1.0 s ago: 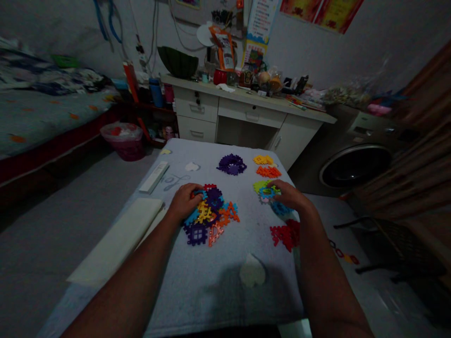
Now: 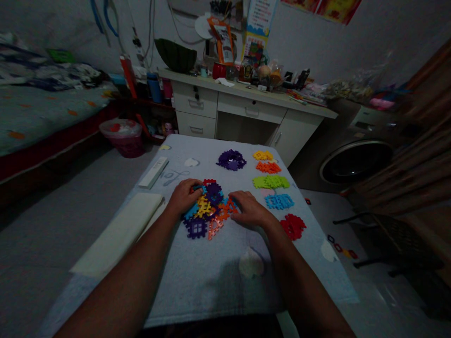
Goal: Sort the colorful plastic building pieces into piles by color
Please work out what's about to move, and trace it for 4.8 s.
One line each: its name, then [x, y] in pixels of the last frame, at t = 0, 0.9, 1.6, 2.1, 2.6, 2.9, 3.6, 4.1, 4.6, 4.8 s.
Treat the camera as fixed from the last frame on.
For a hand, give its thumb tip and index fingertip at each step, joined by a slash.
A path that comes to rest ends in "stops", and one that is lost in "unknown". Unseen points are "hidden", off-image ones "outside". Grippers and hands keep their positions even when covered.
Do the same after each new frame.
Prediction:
orange A-shaped plastic piece: [230, 207] [231, 201] [268, 165] [268, 165] hidden hidden hidden hidden hidden hidden
light blue square plastic piece: [228, 201] [228, 201] [228, 201] [228, 201] [229, 203] [232, 200] [274, 199] hidden hidden hidden
right hand: [232, 215]/[227, 197] [238, 208]/[234, 204] [272, 168]/[269, 167] [271, 165]/[267, 164] [233, 212]/[229, 199] [238, 208]/[232, 197] [277, 207]/[271, 195] [249, 199]/[245, 189] [211, 205]/[213, 192] [215, 204]/[214, 192]

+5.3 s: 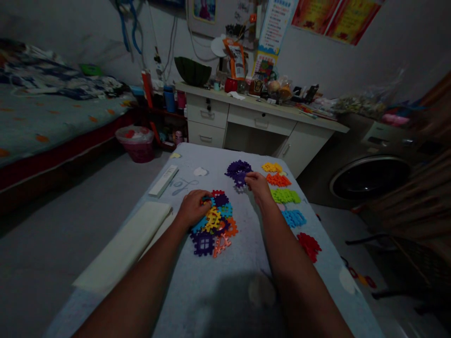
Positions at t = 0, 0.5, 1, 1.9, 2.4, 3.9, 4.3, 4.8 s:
purple plastic piece: [240, 178] [243, 172] [243, 170] hidden hidden hidden hidden hidden
purple plastic piece: [221, 200] [221, 200] [221, 200] [224, 191] [241, 168] hidden hidden hidden
red square window piece: [218, 193] [218, 193] [218, 193] [218, 193] [218, 193] [218, 193] [229, 178] [258, 197]
right hand: [244, 179]/[247, 176] [247, 171]/[250, 168] [247, 169]/[246, 164] [230, 190]/[229, 186] [248, 170]/[245, 166] [225, 192]/[223, 189] [235, 178]/[234, 175] [263, 196]/[262, 195]

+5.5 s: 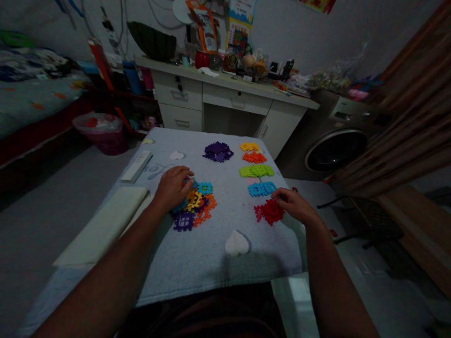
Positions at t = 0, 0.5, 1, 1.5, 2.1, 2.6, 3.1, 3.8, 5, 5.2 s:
light blue square plastic piece: [206, 188] [206, 188] [206, 188] [214, 186] [254, 187] hidden hidden hidden hidden hidden
purple plastic frame piece: hidden hidden hidden [207, 197] [207, 197] [207, 197] [207, 197] [215, 182] [219, 152] hidden
left hand: [192, 180]/[194, 176] [191, 218]/[188, 184] [194, 226]/[189, 186] [198, 217]/[193, 190] [196, 210]/[195, 193] [200, 216]/[194, 187] [199, 212]/[194, 190] [195, 205]/[192, 187] [197, 208]/[191, 184] [200, 212]/[190, 183]
right hand: [277, 202]/[273, 201] [270, 199]/[265, 198] [211, 189]/[207, 179] [220, 187]/[215, 181] [259, 183]/[254, 180] [244, 181]/[241, 177] [214, 200]/[206, 199] [222, 187]/[222, 186] [214, 158]/[210, 157] [202, 172]/[202, 172]

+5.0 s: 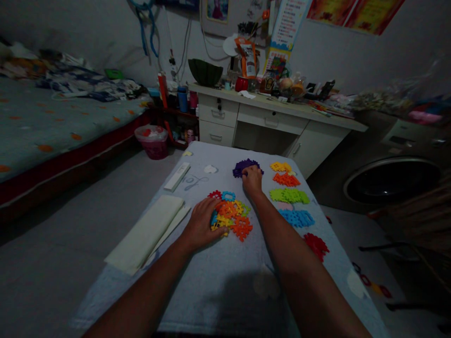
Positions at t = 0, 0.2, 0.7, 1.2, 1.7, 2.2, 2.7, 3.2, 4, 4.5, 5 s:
light blue ring piece: [228, 196] [228, 196] [230, 195] [273, 199] [310, 215] hidden hidden hidden hidden hidden hidden
orange square plastic piece: [226, 209] [226, 209] [226, 209] [226, 209] [226, 209] [226, 209] [226, 209] [231, 212] [259, 203] [288, 176] [285, 177]
left hand: [227, 229]/[223, 201] [229, 233]/[223, 200] [229, 240]/[225, 205] [227, 233]/[225, 207] [227, 228]/[223, 204] [222, 238]/[217, 210] [220, 234]/[219, 210] [221, 229]/[222, 209] [222, 226]/[224, 204] stops
right hand: [245, 176]/[241, 175] [233, 189]/[232, 189] [232, 197]/[229, 191] [275, 195]/[272, 189] [313, 211]/[313, 211] [315, 212]/[314, 213] [246, 219]/[244, 214] [235, 219]/[227, 203] [260, 207]/[256, 194] [289, 182]/[287, 173] [284, 178]/[281, 172]

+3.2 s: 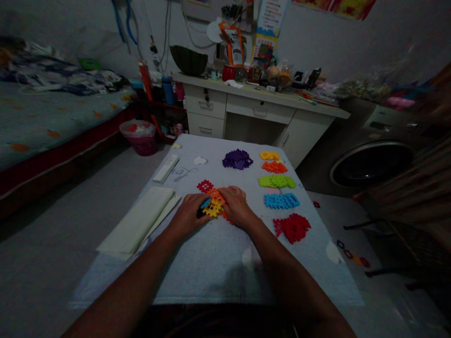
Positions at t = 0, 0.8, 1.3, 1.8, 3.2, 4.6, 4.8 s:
orange square plastic piece: [217, 195] [244, 188] [274, 163] [272, 165] hidden hidden hidden
red square window piece: [205, 186] [205, 186] [205, 186] [205, 186] [206, 184] [282, 221] [278, 228]
left hand: [211, 215]/[212, 196] [213, 212]/[213, 191] [214, 209]/[211, 191] [214, 210]/[213, 193] [210, 203]/[211, 197] [213, 212]/[212, 198] [214, 212]/[212, 199]
right hand: [225, 205]/[216, 191] [249, 193]/[244, 181] [277, 168]/[275, 160] [272, 165]/[270, 160] [206, 189]/[207, 180] [283, 219]/[279, 216] [280, 220]/[278, 221]

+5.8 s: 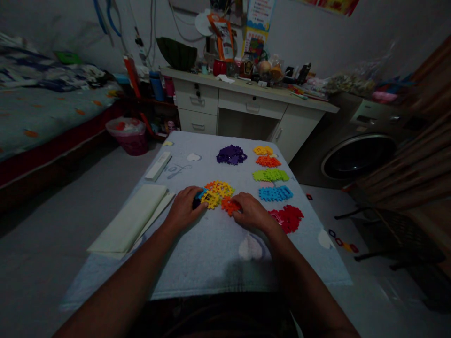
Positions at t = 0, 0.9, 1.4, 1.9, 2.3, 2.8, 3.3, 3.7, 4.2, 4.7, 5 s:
orange triangular plastic piece: [230, 206] [266, 159] [270, 160] [273, 160] hidden hidden hidden hidden hidden hidden hidden
yellow square frame piece: [220, 190] [220, 190] [220, 190] [220, 190] [220, 190] [223, 188] [236, 175] [261, 145] [256, 145] [257, 145] hidden
right hand: [234, 212]/[231, 207] [268, 155]/[270, 157] unknown

